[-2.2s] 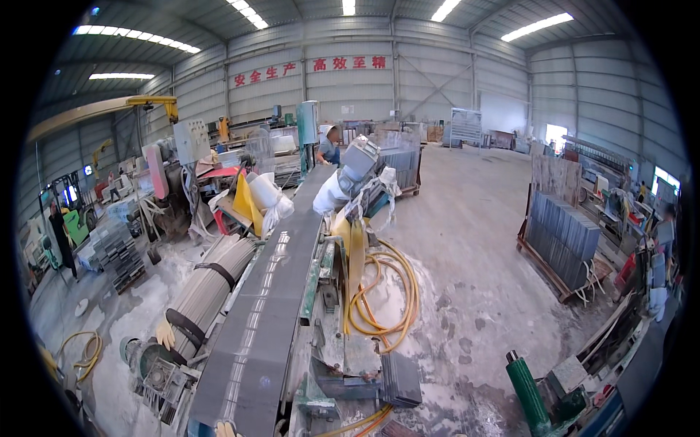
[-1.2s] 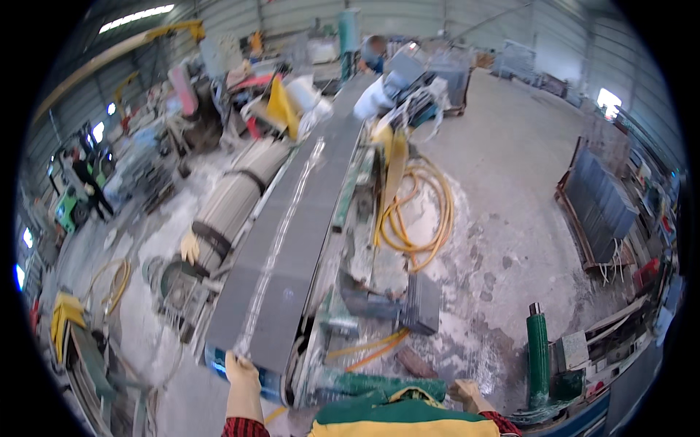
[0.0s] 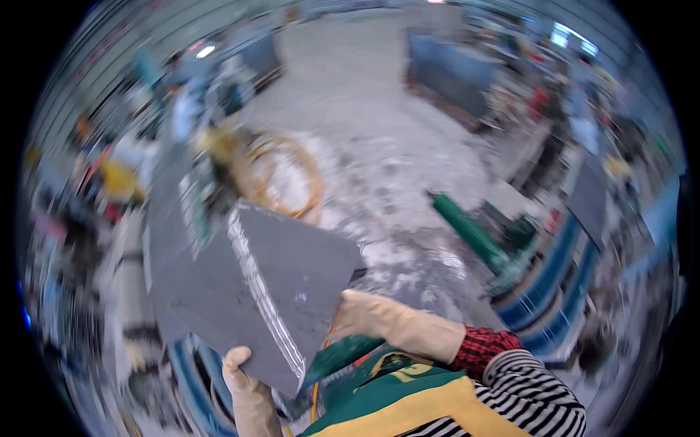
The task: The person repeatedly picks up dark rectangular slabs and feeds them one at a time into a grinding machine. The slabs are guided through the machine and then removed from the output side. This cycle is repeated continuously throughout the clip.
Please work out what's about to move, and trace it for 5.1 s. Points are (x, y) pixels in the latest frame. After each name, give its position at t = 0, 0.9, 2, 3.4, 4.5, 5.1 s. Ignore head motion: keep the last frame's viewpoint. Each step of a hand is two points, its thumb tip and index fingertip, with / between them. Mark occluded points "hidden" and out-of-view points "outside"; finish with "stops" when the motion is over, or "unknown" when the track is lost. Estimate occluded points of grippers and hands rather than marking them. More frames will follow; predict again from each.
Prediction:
dark gray rectangular slab: (268, 291) (565, 269) (569, 244) (580, 222) stops
dark gray rectangular slab: (173, 268) (173, 268) (173, 268) (173, 268) (143, 314) (139, 319)
left hand: (247, 355)/(251, 322) (486, 241)/(485, 244) (410, 240)/(412, 241) (217, 366)/(217, 363) (169, 338)/(174, 330) (166, 372)/(164, 342)
right hand: (342, 293)/(323, 296) (561, 287)/(558, 284) (566, 256)/(565, 255) (422, 258)/(411, 265) (393, 263)/(390, 269) (325, 287)/(321, 289)

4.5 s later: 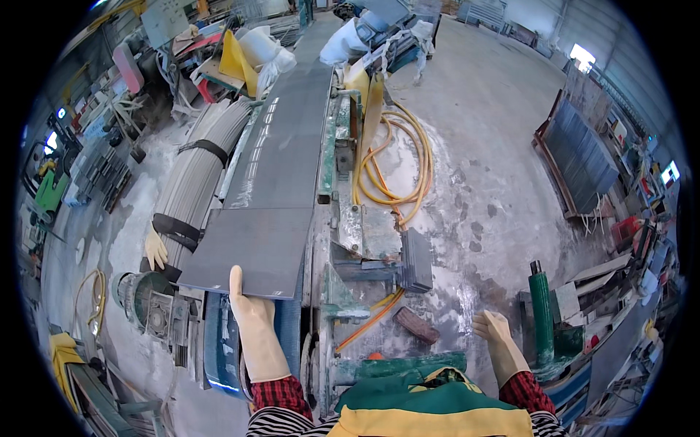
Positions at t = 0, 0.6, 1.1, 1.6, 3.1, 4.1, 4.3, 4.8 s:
dark gray rectangular slab: (249, 252) (280, 286) (556, 353) (590, 407) (587, 395) (619, 390) stops
left hand: (236, 271)/(243, 260) (245, 342)/(253, 295) (496, 336)/(500, 329) (566, 376)/(563, 371) (562, 353)/(556, 352) (321, 277)/(313, 261) (282, 294)/(270, 279) (292, 303)/(278, 287)
right hand: (486, 312)/(480, 315) (450, 313)/(437, 309) (531, 387)/(524, 377) (548, 427)/(549, 422) (551, 416)/(545, 420) (518, 317)/(506, 312) (505, 322)/(494, 317) (504, 310)/(490, 307)

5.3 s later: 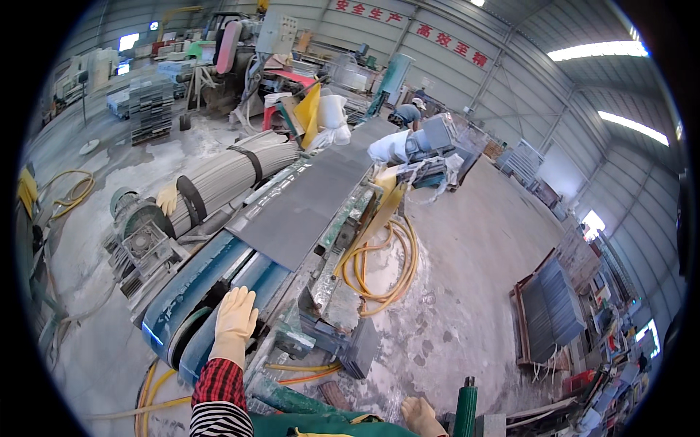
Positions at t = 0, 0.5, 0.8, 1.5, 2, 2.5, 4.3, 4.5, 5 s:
right hand: (424, 400)/(411, 397) (407, 408)/(396, 408) (401, 403)/(391, 405) (393, 398)/(385, 401) (389, 399)/(383, 403) (385, 398)/(386, 404) (382, 399)/(376, 403) (381, 399)/(376, 404) (378, 406)/(375, 405)

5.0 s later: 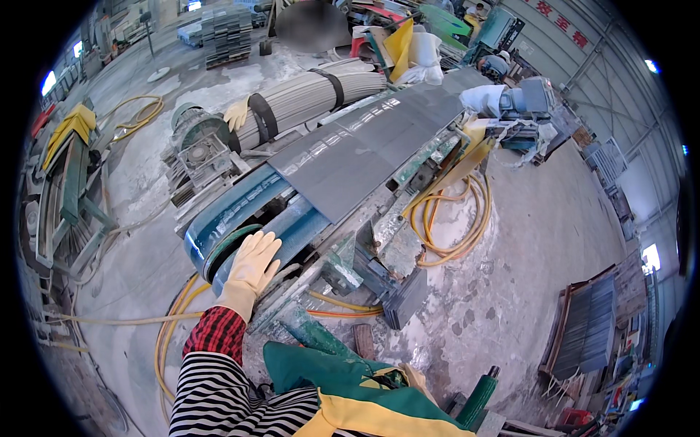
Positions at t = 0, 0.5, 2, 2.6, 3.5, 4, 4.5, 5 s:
dark gray rectangular slab: (323, 179) (323, 179) (323, 179) (323, 179) (323, 179) (325, 173) (355, 139) (385, 179)
left hand: (277, 262)/(278, 242) (274, 265)/(276, 245) (263, 274)/(265, 254) (259, 278)/(262, 257) (251, 265)/(253, 250) (269, 198)/(280, 202) (288, 166)/(298, 171) (278, 181)/(303, 177)
right hand: (401, 367)/(399, 365) (410, 358)/(404, 353) (405, 365)/(402, 362) (403, 365)/(401, 361) (405, 370)/(403, 365) (412, 386)/(409, 383) (419, 386)/(416, 383) (424, 362)/(418, 355)

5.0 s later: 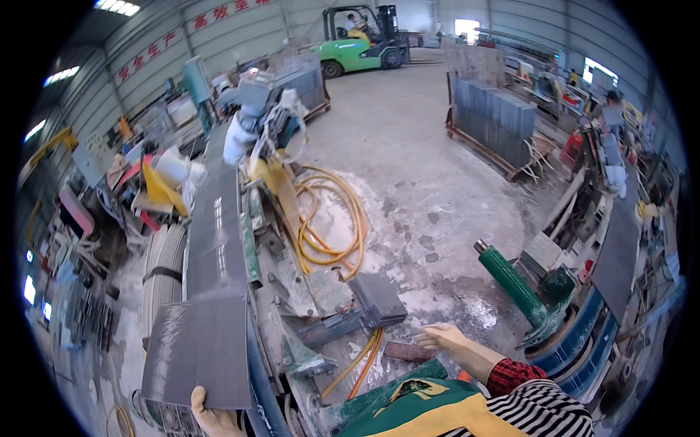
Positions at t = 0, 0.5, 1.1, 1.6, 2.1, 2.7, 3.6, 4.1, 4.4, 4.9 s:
dark gray rectangular slab: (199, 352) (494, 303) (616, 327) (615, 325) (611, 319) (604, 320) (604, 317) (604, 317) hidden hidden
left hand: (201, 389)/(208, 366) (399, 336)/(408, 319) (571, 323)/(567, 318) (573, 319)/(572, 315) (575, 315)/(574, 310) (559, 304)/(553, 302) (319, 322)/(311, 314) (265, 362)/(251, 351) stops
right hand: (425, 329)/(418, 329) (485, 320)/(457, 321) (572, 365)/(572, 359) (585, 350)/(585, 348) (580, 347)/(580, 343) (578, 348)/(567, 354) (499, 299)/(488, 300) (489, 320)/(475, 320) (468, 300)/(457, 307) (432, 310)/(433, 311)

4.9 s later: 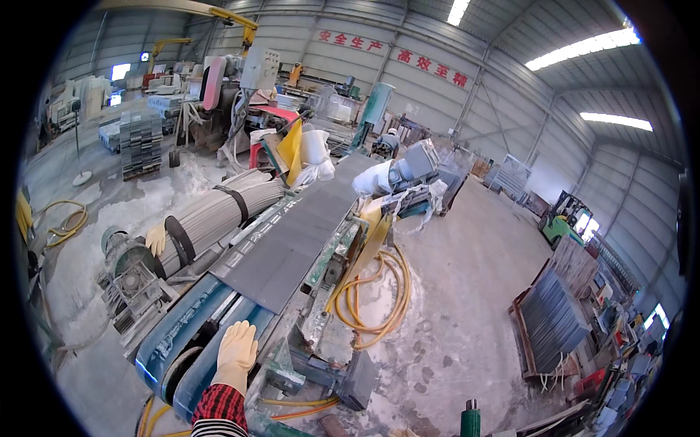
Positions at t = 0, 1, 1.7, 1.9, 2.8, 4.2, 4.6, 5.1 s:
right hand: (398, 420)/(396, 421) (394, 426)/(391, 429) (395, 428)/(392, 431) (395, 429)/(392, 432) (392, 427)/(389, 430) (378, 424)/(375, 428) stops

